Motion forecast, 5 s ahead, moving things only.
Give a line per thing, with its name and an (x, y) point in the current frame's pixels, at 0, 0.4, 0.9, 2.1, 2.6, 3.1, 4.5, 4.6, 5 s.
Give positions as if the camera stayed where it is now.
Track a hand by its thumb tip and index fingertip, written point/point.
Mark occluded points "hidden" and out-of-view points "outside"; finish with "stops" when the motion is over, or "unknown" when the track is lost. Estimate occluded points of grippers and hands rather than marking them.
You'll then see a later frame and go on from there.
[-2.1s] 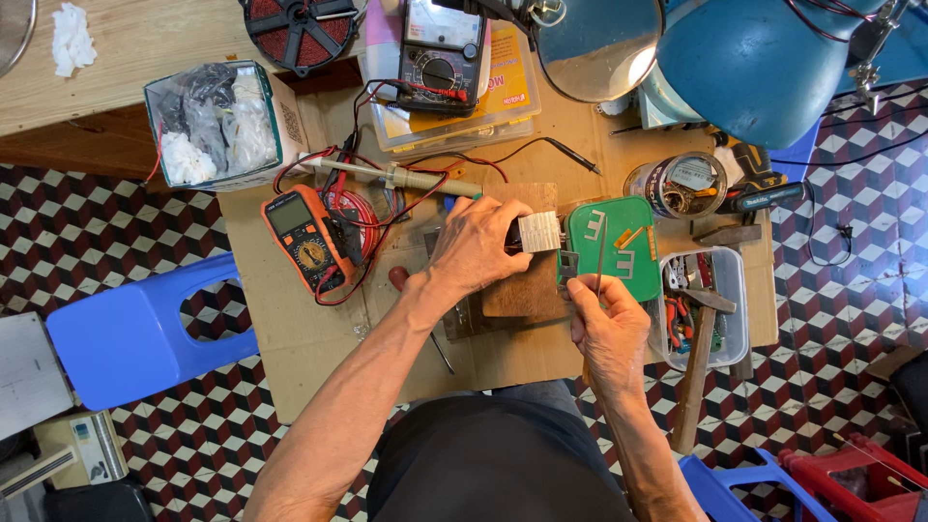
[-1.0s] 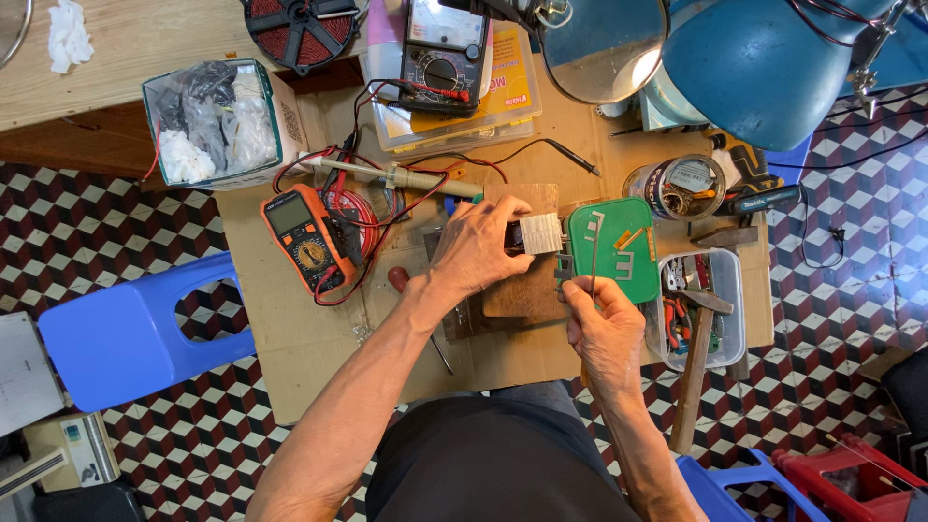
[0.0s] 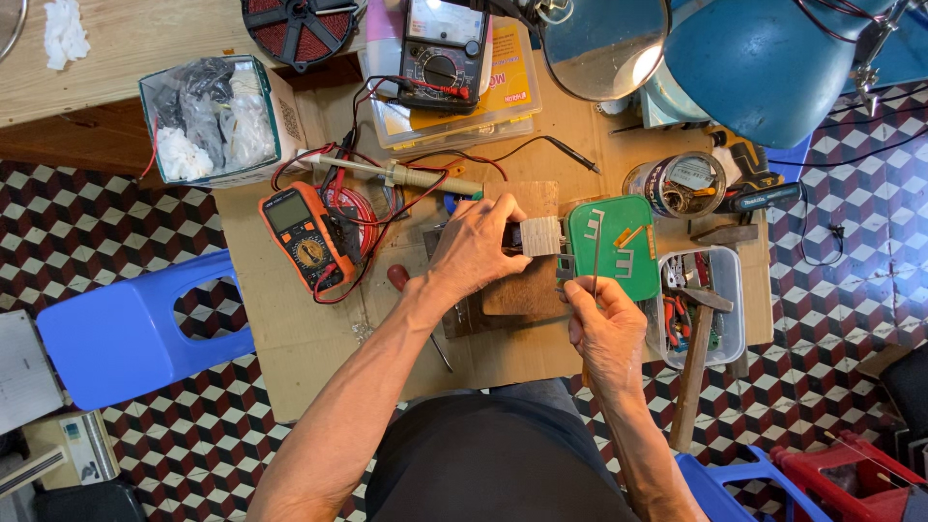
orange-handled knife: (593, 293) (594, 294) (592, 294) (592, 293) (582, 298) (582, 293) (615, 265) stops
wooden-handled hammer: (697, 355) (697, 355) (697, 355) (697, 355) (697, 355) (697, 355) (599, 330) (566, 309) (548, 303)
E-shaped metal lamination: (566, 268) (565, 269) (564, 269) (563, 268) (554, 283) (537, 275) stops
right hand: (573, 285)/(569, 287) (572, 286)/(568, 286) (572, 286)/(568, 288) (570, 286)/(565, 286) (565, 293)/(558, 295) (582, 300)/(575, 295) (578, 307)/(593, 282) (548, 291)/(560, 265) (534, 290)/(542, 261)

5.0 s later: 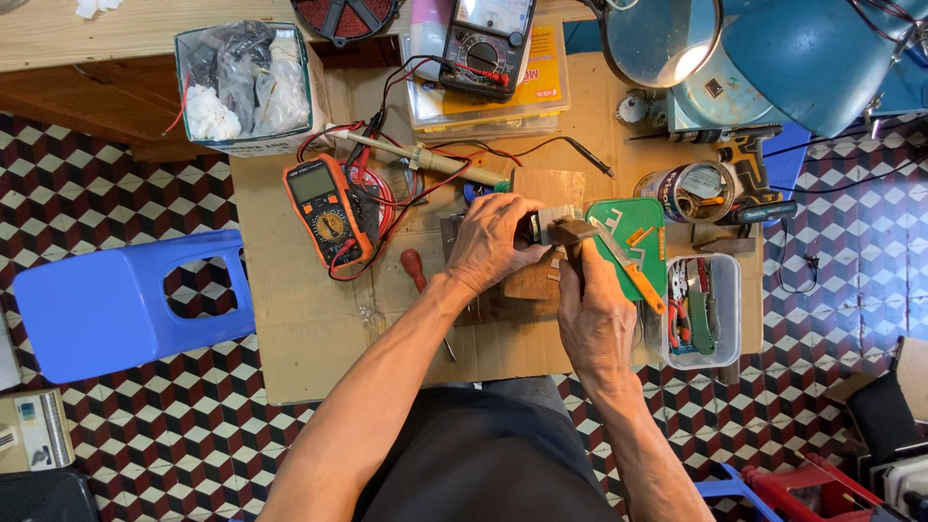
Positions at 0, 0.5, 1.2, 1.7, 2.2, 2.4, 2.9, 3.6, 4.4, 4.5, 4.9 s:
small transformer with laminated core: (551, 225) (552, 224) (543, 228) (547, 227) (551, 189) (554, 189) (560, 206) stops
wooden-handled hammer: (583, 278) (571, 281) (576, 260) (601, 284) (678, 358) (673, 370) (661, 345) (688, 347) (678, 347) (679, 347) (683, 325)
left hand: (547, 251)/(537, 207) (544, 252)/(537, 208) (542, 251)/(536, 207) (542, 248)/(532, 208) (547, 208)/(538, 170) (557, 224)/(552, 168) (559, 226)/(557, 187) (561, 234)/(557, 194) (562, 233)/(559, 193) (562, 234)/(559, 194) (567, 237)/(568, 184)
right hand: (566, 268)/(577, 240) (560, 272)/(573, 246) (559, 247)/(566, 216) (585, 269)/(597, 245) (667, 324)/(666, 324) (661, 335)/(658, 344) (645, 315)/(649, 311) (674, 325)/(700, 320) (665, 327)/(687, 323) (667, 327)/(690, 322) (673, 304)/(677, 299)

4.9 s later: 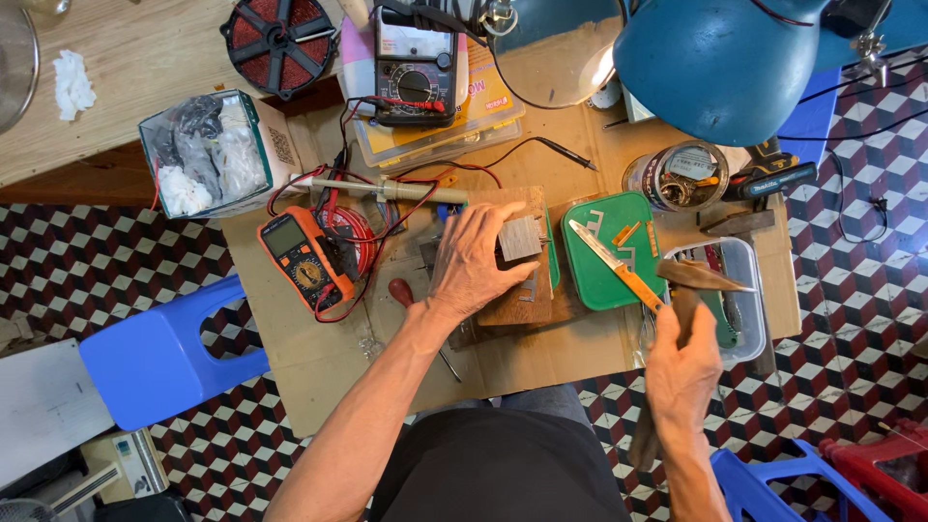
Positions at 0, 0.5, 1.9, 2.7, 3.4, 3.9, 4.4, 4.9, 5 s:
wooden-handled hammer: (676, 341) (589, 292) (555, 293) (694, 351) (684, 362) stops
right hand: (666, 316)/(675, 306) (571, 283)/(587, 251) (547, 287)/(556, 249) (681, 334)/(705, 319) (595, 277)/(599, 255) (536, 255)/(536, 241) stops

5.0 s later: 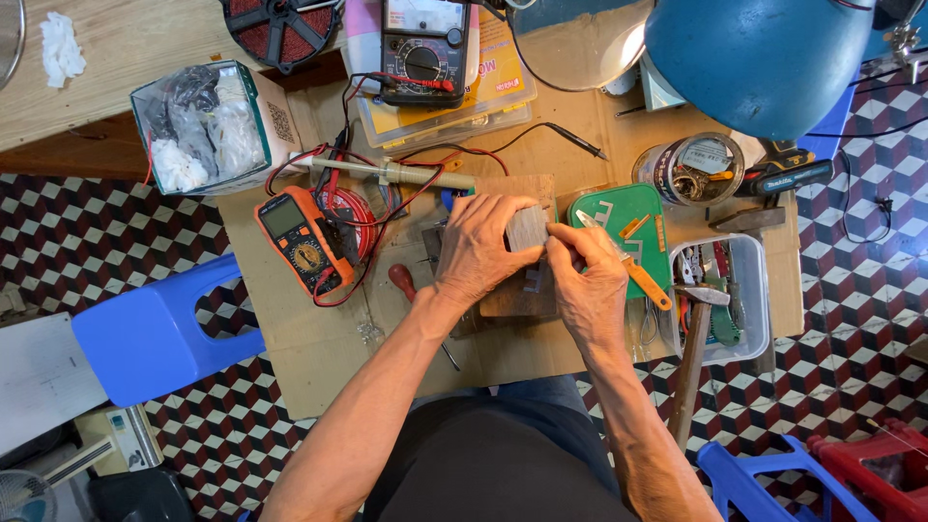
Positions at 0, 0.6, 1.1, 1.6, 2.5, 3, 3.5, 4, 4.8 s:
E-shaped metal lamination: (532, 277) (532, 277) (532, 277) (532, 277) (532, 277) (532, 277) (532, 277) (544, 279) (560, 257)
left hand: (539, 245)/(530, 202) (518, 261)/(509, 214) (517, 255)/(508, 214) (513, 244)/(506, 214) (519, 267)/(505, 217) (517, 263)/(506, 219) (516, 260)/(505, 217) (518, 263)/(501, 216) (499, 229)/(505, 210)
right hand: (551, 242)/(552, 228) (564, 272)/(569, 254) (551, 272)/(554, 254) (550, 273)/(554, 255) (547, 283)/(574, 264) (556, 268)/(580, 255) (576, 265)/(578, 263) (547, 280)/(564, 271) (566, 257)/(566, 255)

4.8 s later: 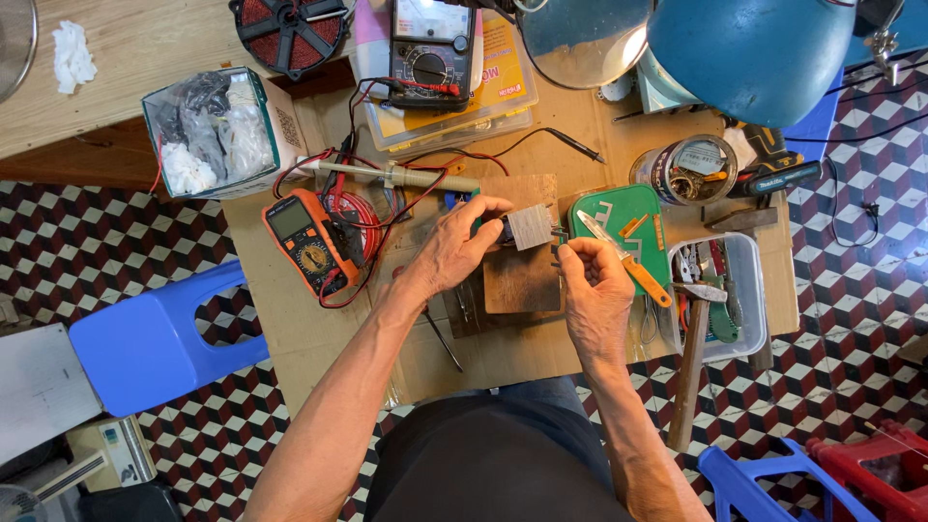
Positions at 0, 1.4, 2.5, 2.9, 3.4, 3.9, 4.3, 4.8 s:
orange-handled knife: (625, 258) (625, 258) (578, 276) (582, 266) (584, 274) (583, 279) (577, 270) (563, 275)
E-shaped metal lamination: (558, 249) (526, 278) stops
left hand: (499, 225)/(503, 207) (530, 255)/(518, 212) (503, 222)/(507, 214) (506, 220)/(505, 218) (510, 232)/(510, 228) (514, 249)/(500, 212) (518, 251)/(504, 212) (523, 257)/(508, 207)
right hand: (564, 250)/(564, 249) (575, 273)/(578, 268) (580, 250)/(574, 223) (556, 236)/(548, 252) (557, 244)/(546, 251) (557, 255)/(547, 250) (550, 248)/(535, 239) (564, 276)/(558, 246)

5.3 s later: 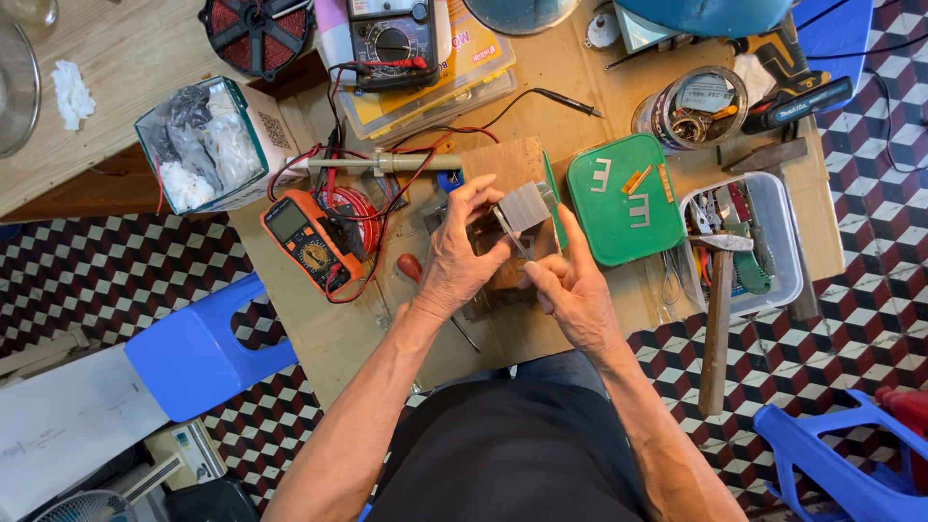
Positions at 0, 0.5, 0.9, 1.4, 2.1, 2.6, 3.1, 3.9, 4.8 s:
left hand: (513, 239)/(487, 178) (508, 240)/(488, 174) (510, 240)/(488, 175) (508, 241)/(488, 175) (513, 240)/(487, 170) (510, 239)/(486, 172) (514, 242)/(491, 182) (531, 223)/(508, 201) (520, 245)/(506, 204)
right hand: (532, 270)/(564, 210) (535, 268)/(552, 223) (535, 266)/(549, 223) (534, 266)/(548, 222) (536, 265)/(538, 265) (534, 263)/(536, 265) (535, 258)/(540, 258) (533, 254)/(541, 256) (542, 261)/(548, 266)

